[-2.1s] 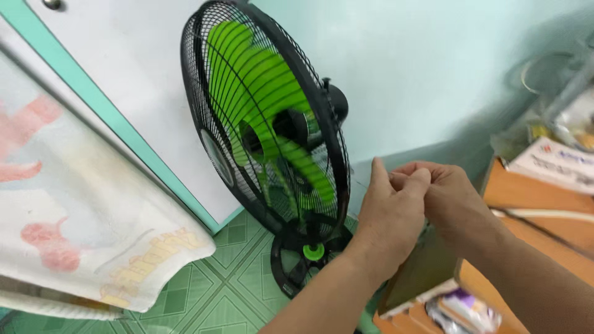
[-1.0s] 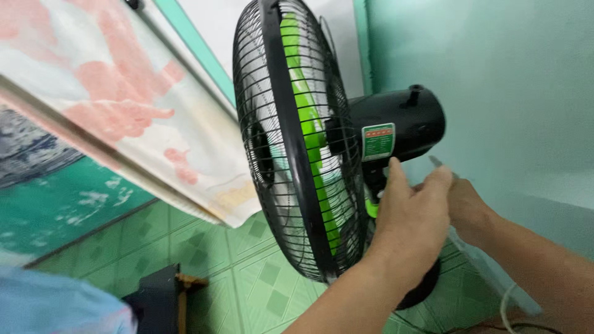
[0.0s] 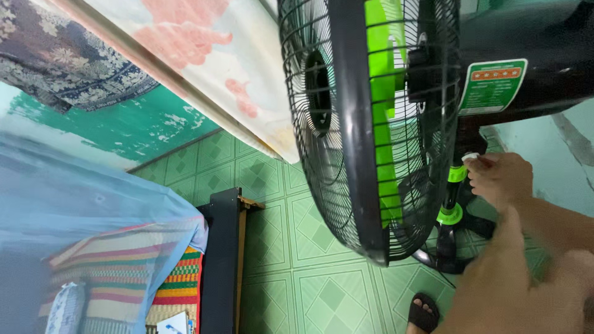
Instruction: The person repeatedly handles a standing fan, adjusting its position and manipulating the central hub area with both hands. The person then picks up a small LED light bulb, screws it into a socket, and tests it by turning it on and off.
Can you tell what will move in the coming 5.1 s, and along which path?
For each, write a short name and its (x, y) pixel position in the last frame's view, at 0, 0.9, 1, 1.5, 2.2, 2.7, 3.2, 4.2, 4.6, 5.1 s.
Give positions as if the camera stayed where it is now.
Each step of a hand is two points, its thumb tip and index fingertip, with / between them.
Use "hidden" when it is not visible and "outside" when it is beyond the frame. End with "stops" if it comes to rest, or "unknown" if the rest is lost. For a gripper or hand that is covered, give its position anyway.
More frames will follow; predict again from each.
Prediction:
black standing fan with green blades: (390, 93) (432, 80) stops
left hand: (565, 239)/(500, 224) (305, 214)/(318, 226) (280, 192)/(294, 193) (180, 112)/(210, 112) (173, 49)/(204, 54) (199, 20)/(222, 21) (196, 0)/(222, 14) (208, 1)/(235, 18) (211, 0)/(232, 20) outside/(237, 21)
right hand: (466, 160)/(467, 163) (389, 280)/(396, 291) (358, 270)/(362, 276) (233, 104)/(242, 116) (227, 46)/(234, 61) (247, 18)/(252, 32) (239, 9)/(244, 21) (258, 17)/(262, 28) (259, 19)/(263, 29) (263, 18)/(267, 30)

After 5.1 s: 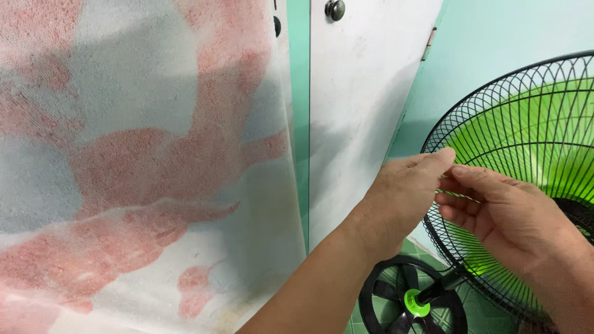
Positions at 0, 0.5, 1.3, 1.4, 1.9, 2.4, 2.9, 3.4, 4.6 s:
left hand: (446, 151)/(463, 176) (446, 152)/(463, 177) (458, 167)/(462, 186) (461, 173)/(469, 194) (492, 192)/(501, 212) (530, 208)/(524, 223) outside/(576, 253) outside (573, 156)/(566, 205)
right hand: (466, 165)/(444, 177) (467, 168)/(445, 179) (478, 190)/(453, 197) (483, 193)/(457, 202) (513, 212)/(484, 220) (548, 236)/(516, 235) outside/(578, 280) outside (577, 225)/(552, 223)

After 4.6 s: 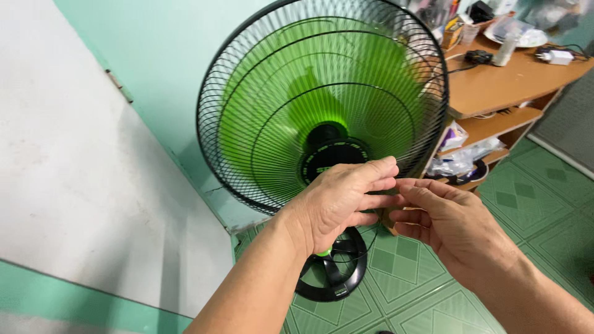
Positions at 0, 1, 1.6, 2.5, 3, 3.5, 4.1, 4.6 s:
left hand: (388, 159)/(394, 174) (352, 152)/(366, 167) (347, 148)/(361, 162) (329, 153)/(347, 166) (329, 164)/(347, 170) (350, 170)/(344, 177) (367, 203)/(352, 197) (343, 250)/(350, 225)
right hand: (413, 184)/(395, 187) (384, 175)/(370, 182) (377, 172)/(364, 178) (363, 171)/(353, 178) (354, 175)/(345, 182) (357, 181)/(347, 187) (360, 194)/(347, 203) (338, 224)/(324, 227)

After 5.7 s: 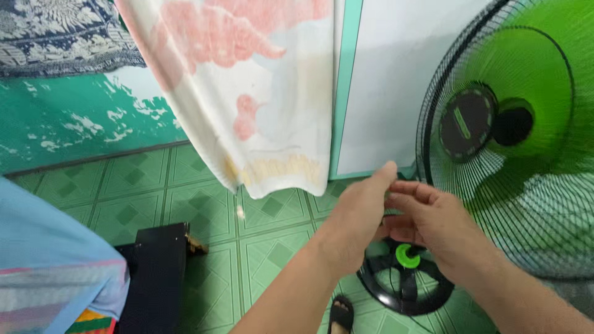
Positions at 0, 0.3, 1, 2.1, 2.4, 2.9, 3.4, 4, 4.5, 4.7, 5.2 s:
black standing fan with green blades: (506, 125) (506, 125) (506, 125) (494, 144) (485, 146) (489, 138) (512, 118) stops
left hand: (387, 166)/(405, 185) (425, 246)/(443, 267) outside outside outside outside outside (385, 150)/(378, 151) (357, 63)/(376, 87) (368, 57)/(385, 82) (413, 29)/(423, 52)
right hand: (393, 189)/(385, 194) (418, 259)/(408, 262) outside (518, 210)/(516, 226) (490, 215)/(507, 223) (491, 224)/(496, 225) (468, 308)/(472, 316) (396, 163)/(379, 171) (385, 87)/(371, 106) (396, 84)/(380, 99) (430, 61)/(414, 73)

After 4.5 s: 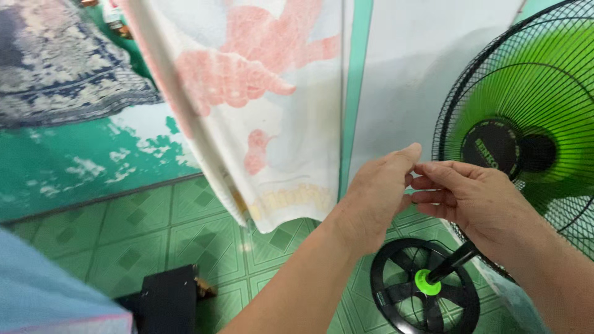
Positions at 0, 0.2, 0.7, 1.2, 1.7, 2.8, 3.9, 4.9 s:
left hand: (411, 145)/(426, 163) (418, 136)/(435, 157) (448, 97)/(461, 118) (484, 96)/(478, 124) (500, 86)/(499, 121) (540, 95)/(542, 133) (540, 103)/(542, 138) (543, 103)/(541, 139)
right hand: (433, 160)/(416, 176) (440, 153)/(422, 166) (463, 122)/(445, 132) (500, 132)/(479, 142) (511, 127)/(493, 133) (552, 139)/(530, 146) (546, 145)/(526, 152) (548, 146)/(527, 153)

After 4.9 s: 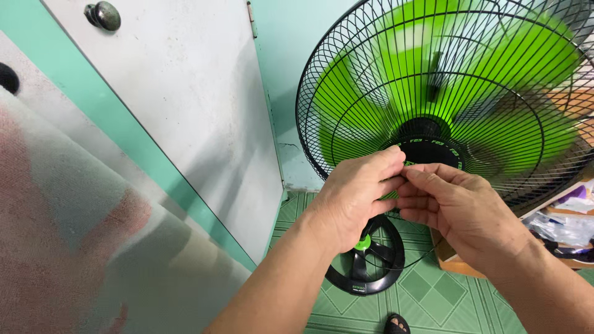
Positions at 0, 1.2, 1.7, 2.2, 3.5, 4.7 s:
left hand: (395, 151)/(402, 158) (402, 148)/(412, 156) (405, 147)/(412, 158) (405, 149)/(413, 158) outside outside
right hand: (419, 166)/(403, 176) (425, 165)/(409, 173) (428, 165)/(411, 174) (427, 165)/(410, 174) outside outside

